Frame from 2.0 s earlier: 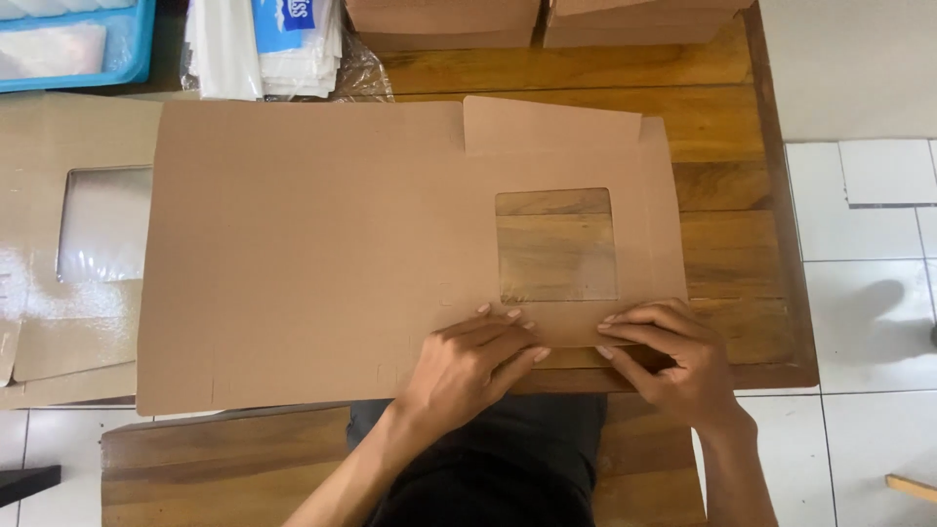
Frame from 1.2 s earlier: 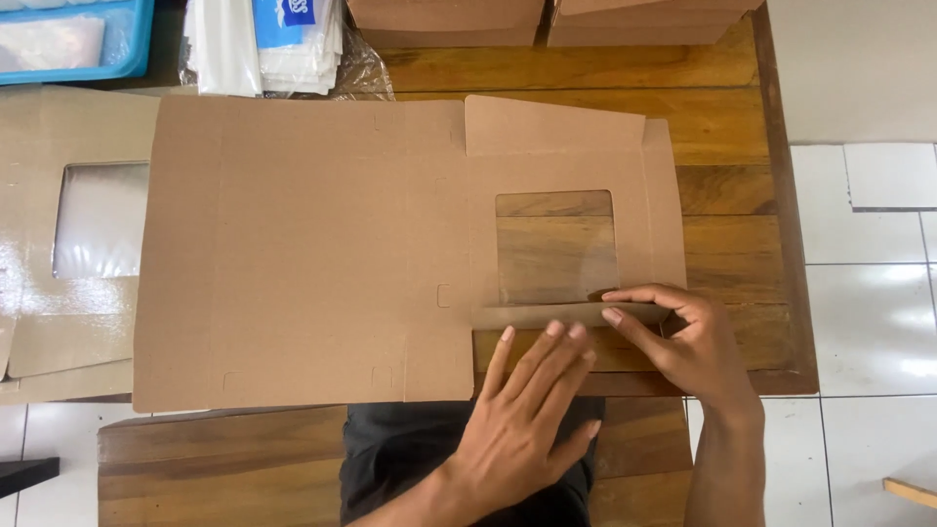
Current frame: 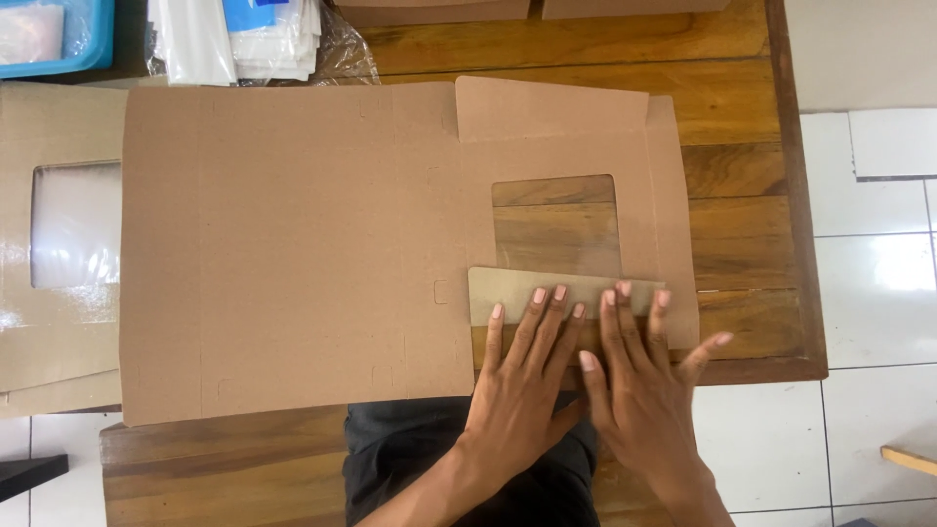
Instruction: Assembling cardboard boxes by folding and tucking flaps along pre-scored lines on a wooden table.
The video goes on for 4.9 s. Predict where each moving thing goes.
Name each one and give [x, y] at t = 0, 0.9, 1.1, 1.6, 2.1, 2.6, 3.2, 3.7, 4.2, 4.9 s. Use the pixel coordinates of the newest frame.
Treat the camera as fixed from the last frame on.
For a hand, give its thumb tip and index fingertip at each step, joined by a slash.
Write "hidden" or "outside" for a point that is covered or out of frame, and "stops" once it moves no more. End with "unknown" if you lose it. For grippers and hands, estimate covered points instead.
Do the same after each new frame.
left hand: [593, 397]/[581, 308] [599, 409]/[582, 320] [555, 409]/[554, 322] [505, 405]/[506, 323] [509, 395]/[504, 325] [505, 398]/[507, 326] [507, 401]/[508, 326] [597, 411]/[560, 321] [608, 417]/[573, 323] [516, 409]/[487, 325]
right hand: [585, 356]/[609, 287] [598, 349]/[634, 290] [598, 348]/[635, 288] [599, 347]/[635, 288] [510, 378]/[516, 319] [549, 372]/[583, 300] [610, 367]/[658, 293] [642, 355]/[670, 305] [638, 357]/[665, 314] [638, 360]/[657, 315]

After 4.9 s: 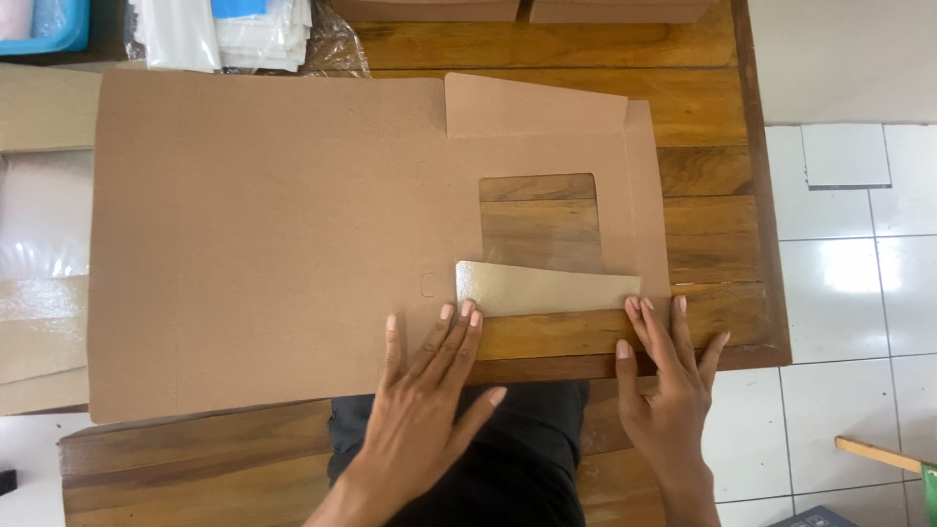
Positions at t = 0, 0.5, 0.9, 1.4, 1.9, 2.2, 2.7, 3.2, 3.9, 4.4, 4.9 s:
flat brown cardboard box blank with window: [389, 240] [384, 243] [387, 242] [388, 244] [392, 259] [408, 246] [317, 207] [220, 165] [347, 199] [352, 195] [344, 180]
left hand: [506, 395]/[478, 313] [494, 388]/[478, 314] [499, 391]/[479, 314] [476, 362]/[451, 294] [495, 346]/[513, 339] [510, 358]/[553, 336] unknown
right hand: [620, 346]/[638, 303] [493, 358]/[494, 304] [555, 355]/[553, 299] [626, 354]/[660, 305] [636, 334]/[664, 298] [778, 311]/[796, 276] [686, 227]/[720, 133] [553, 308]/[542, 343] [539, 319]/[567, 372] [558, 359]/[528, 369] [541, 306]/[540, 273]

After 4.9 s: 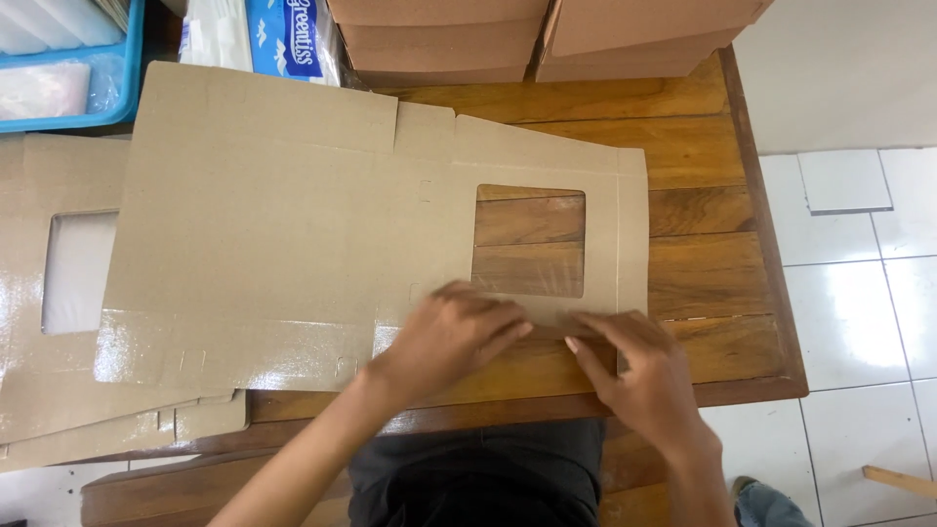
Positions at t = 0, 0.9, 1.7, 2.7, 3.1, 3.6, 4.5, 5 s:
flat brown cardboard box blank with window: [384, 237] [386, 250] [388, 237] [392, 238] [390, 240] [392, 236] [471, 223] [484, 219]
left hand: [529, 328]/[524, 325] [542, 273]/[527, 232] [481, 189]/[505, 132] [512, 214]/[511, 187] [505, 183]/[509, 185] [490, 129]/[495, 98] [467, 249]/[485, 149] [478, 249]/[485, 149]
right hand: [569, 348]/[567, 316] [578, 216]/[578, 181] [573, 162]/[559, 107] [589, 205]/[567, 171] [585, 176]/[575, 162] [586, 143]/[575, 123] [666, 119]/[668, 89] [562, 201]/[544, 193]

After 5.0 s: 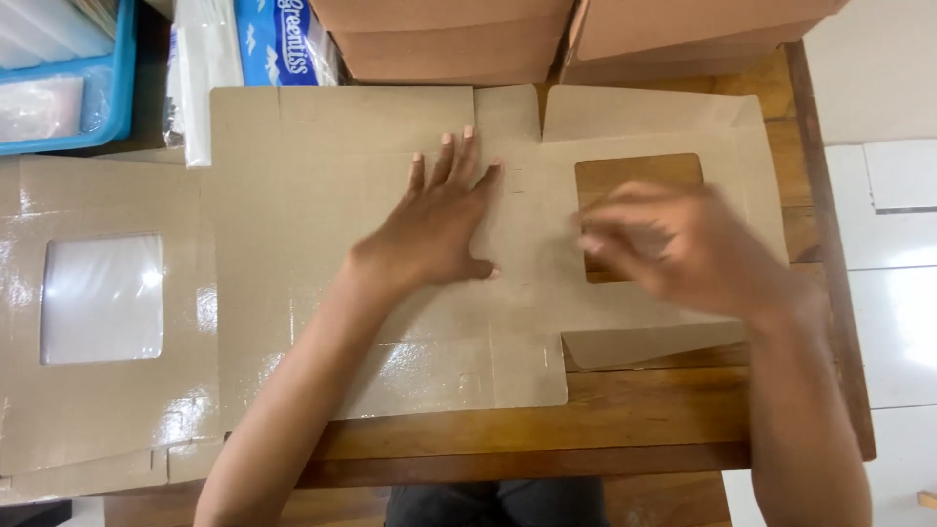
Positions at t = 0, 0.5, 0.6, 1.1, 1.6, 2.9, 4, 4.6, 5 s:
flat brown cardboard box blank with window: [498, 246] [515, 245] [514, 246] [512, 243] [506, 235] [509, 234] [510, 229] [513, 230] [506, 241]
left hand: [491, 280]/[501, 166] [535, 430]/[548, 280] [537, 418]/[547, 292] [541, 420]/[538, 290] [490, 402]/[520, 287] [487, 418]/[519, 289] [487, 416]/[517, 296] [489, 405]/[501, 343] [489, 407]/[487, 413]
right hand: [587, 243]/[567, 226] [566, 355]/[599, 356] [584, 358]/[603, 360] [587, 404]/[564, 341] [548, 389]/[549, 357] [550, 382]/[546, 378] [527, 397]/[536, 388] [531, 392]/[517, 372] [516, 402]/[513, 398]

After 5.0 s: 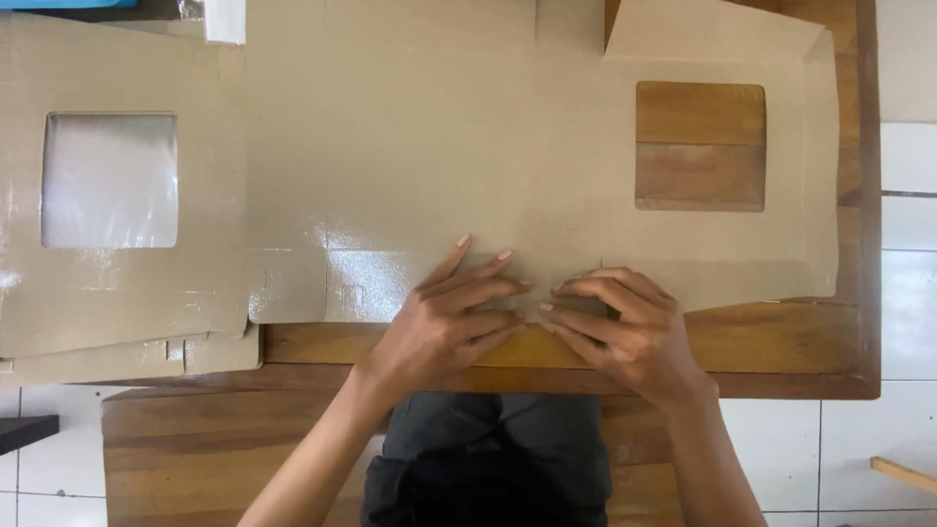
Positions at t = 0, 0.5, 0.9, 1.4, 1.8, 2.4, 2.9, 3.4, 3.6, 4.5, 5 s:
left hand: [518, 322]/[516, 328] [511, 326]/[508, 336] [519, 329]/[516, 335] [518, 322]/[515, 334] [520, 321]/[520, 329] [524, 316]/[525, 308] [514, 294]/[518, 293] [512, 298]/[515, 292] [509, 298]/[516, 292] [517, 316]/[524, 302] [519, 318]/[523, 310]
right hand: [545, 320]/[544, 314] [545, 319]/[540, 319] [538, 326]/[539, 326] [539, 319]/[540, 322] [539, 318]/[540, 321] [546, 303]/[543, 301] [541, 285]/[542, 277] [524, 282]/[530, 288] [523, 283]/[526, 288] [542, 322]/[539, 286] [563, 313]/[554, 295]

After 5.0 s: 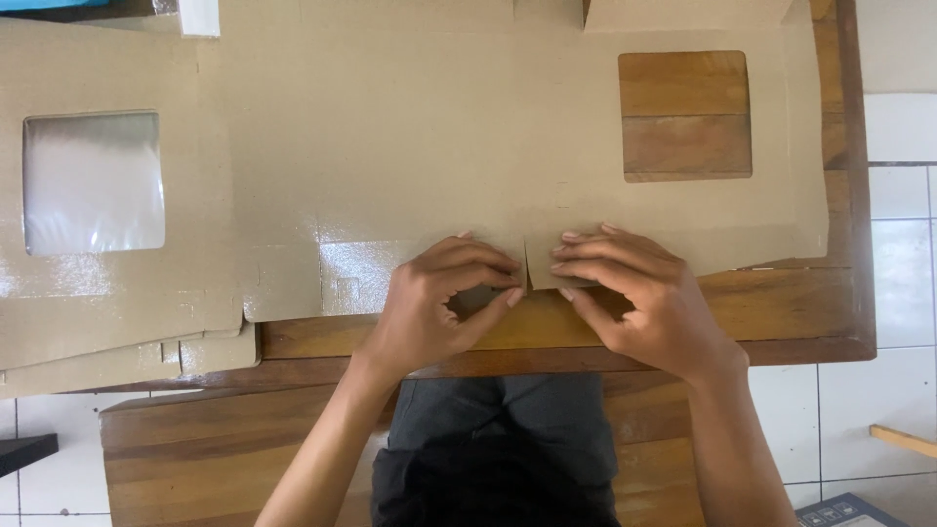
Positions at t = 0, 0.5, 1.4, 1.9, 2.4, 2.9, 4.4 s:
left hand: [516, 296]/[519, 288] [517, 300]/[530, 275] [560, 264]/[567, 212] [534, 209]/[561, 189] [537, 200]/[560, 182] [538, 203]/[557, 193] [534, 209]/[556, 196]
right hand: [559, 290]/[549, 272] [565, 224]/[568, 221] [585, 200]/[592, 197] [588, 228]/[617, 227] [554, 226]/[586, 223] [532, 232]/[578, 226] [562, 230]/[619, 220]

